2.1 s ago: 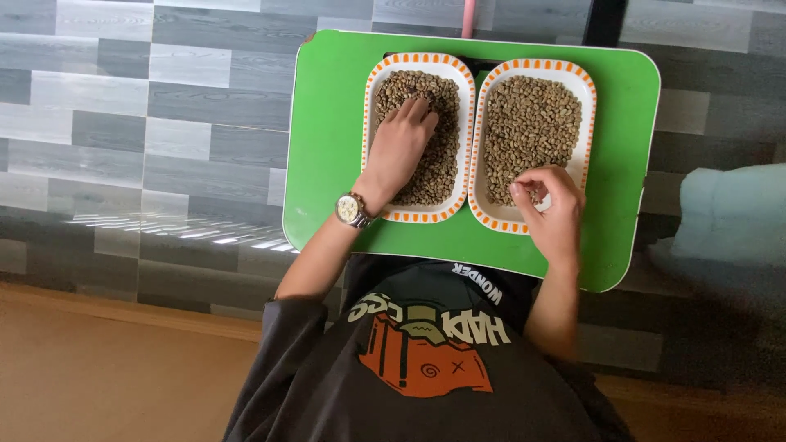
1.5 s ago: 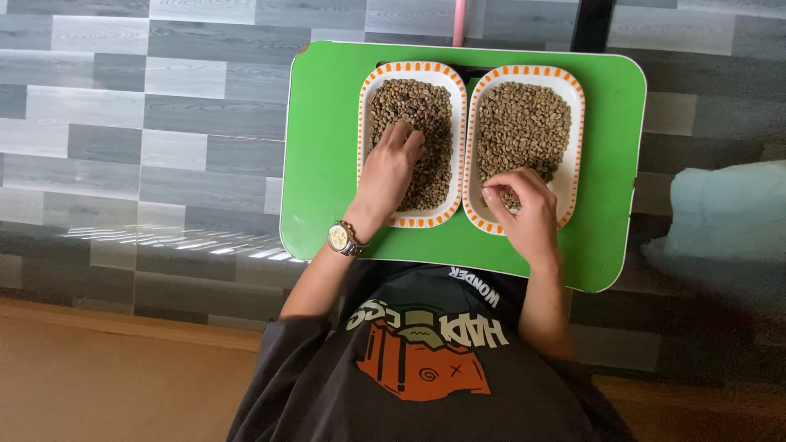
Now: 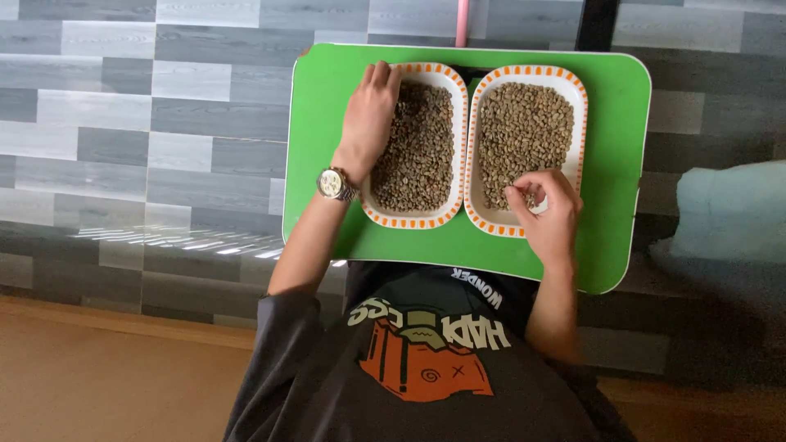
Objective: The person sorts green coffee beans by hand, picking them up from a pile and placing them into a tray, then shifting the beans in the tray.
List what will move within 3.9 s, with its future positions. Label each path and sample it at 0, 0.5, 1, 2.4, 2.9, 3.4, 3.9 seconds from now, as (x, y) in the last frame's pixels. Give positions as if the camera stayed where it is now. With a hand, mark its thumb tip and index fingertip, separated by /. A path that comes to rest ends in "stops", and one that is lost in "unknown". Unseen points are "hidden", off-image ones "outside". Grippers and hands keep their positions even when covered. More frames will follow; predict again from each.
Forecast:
green coffee bean: hidden hidden hidden (421, 161) (430, 168) (436, 180) (458, 188)
left hand: (376, 99)/(394, 73) (406, 104)/(413, 92) (412, 107)/(417, 105) (422, 164)/(422, 151) (426, 171)/(421, 152) (435, 180)/(431, 161) (454, 192)/(456, 182)
right hand: (510, 188)/(517, 185) (506, 188)/(514, 184) (504, 189)/(512, 186) (427, 166)/(421, 156) (457, 162)/(454, 160) (463, 175)/(464, 164) (463, 184)/(462, 183)

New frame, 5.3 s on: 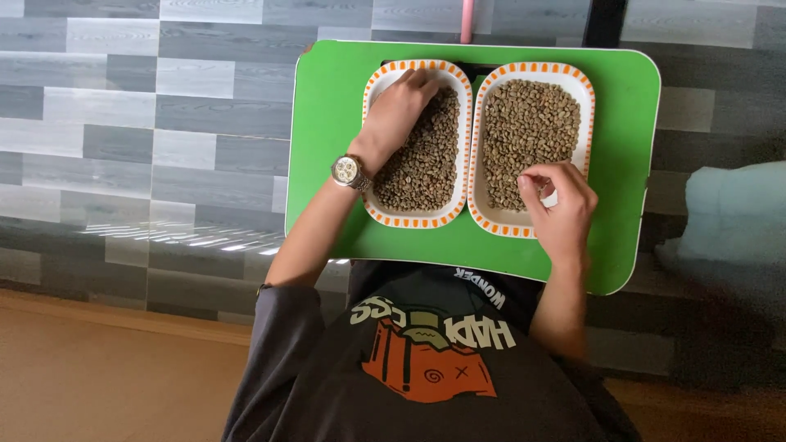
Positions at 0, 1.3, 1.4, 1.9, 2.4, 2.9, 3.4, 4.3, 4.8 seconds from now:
green coffee bean: hidden (462, 191) (462, 185) (469, 188) (482, 197) hidden hidden hidden hidden
left hand: (417, 99)/(442, 76) (458, 192)/(459, 188) (457, 187)/(459, 183) (465, 193)/(459, 191) (483, 198)/(472, 193) (450, 158)/(451, 161) (394, 132)/(405, 121) (410, 139)/(408, 137) (437, 167)/(437, 170)
right hand: (523, 177)/(529, 174) (477, 188)/(476, 185) (493, 182)/(492, 178) (470, 191)/(468, 181) (486, 199)/(489, 193) (523, 179)/(533, 181) (508, 181)/(519, 182) (503, 185)/(508, 185) (486, 188)/(484, 186)

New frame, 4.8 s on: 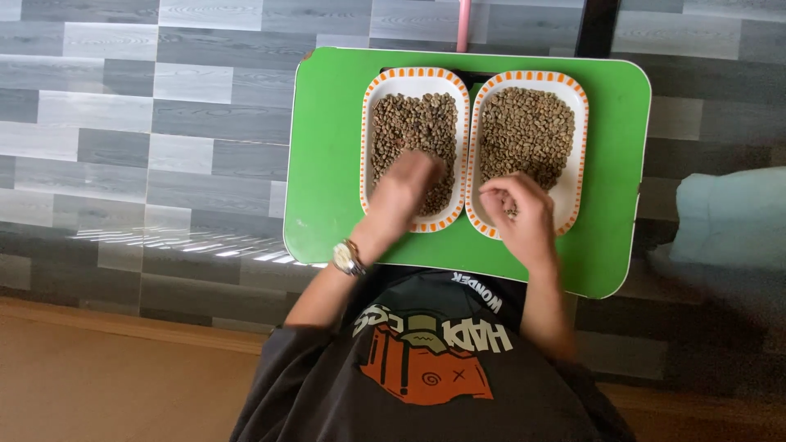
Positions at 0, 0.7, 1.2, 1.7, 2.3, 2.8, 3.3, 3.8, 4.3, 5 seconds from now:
left hand: (438, 169)/(438, 172) (463, 199)/(467, 201) (469, 197)/(478, 197) (474, 191)/(481, 185) (440, 131)/(425, 115) (438, 141)/(427, 142) (463, 198)/(453, 204) (413, 180)/(418, 175) (381, 174)/(395, 170) (391, 177)/(398, 169)
right hand: (486, 190)/(484, 188) (467, 199)/(466, 200) (502, 188)/(506, 183) (481, 199)/(479, 196) (505, 185)/(505, 186) (500, 188)/(499, 188) (464, 210)/(463, 207) (504, 190)/(504, 183) (504, 186)/(509, 178) (499, 187)/(502, 180)

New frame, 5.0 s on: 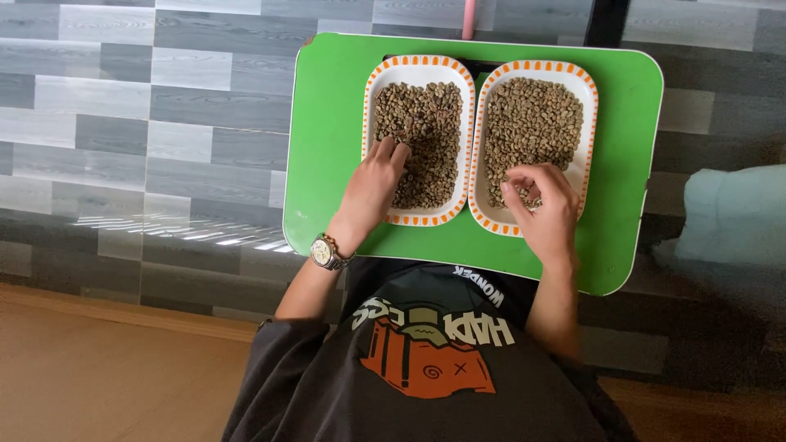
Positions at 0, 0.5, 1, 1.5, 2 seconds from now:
left hand: (394, 169)/(402, 160) (404, 174)/(415, 159) (406, 176)/(409, 149) (409, 169)/(409, 157) (439, 188)/(440, 184)
right hand: (505, 180)/(509, 173) (505, 182)/(509, 174) (504, 183)/(507, 175) (502, 185)/(506, 175) (469, 196)/(471, 190)

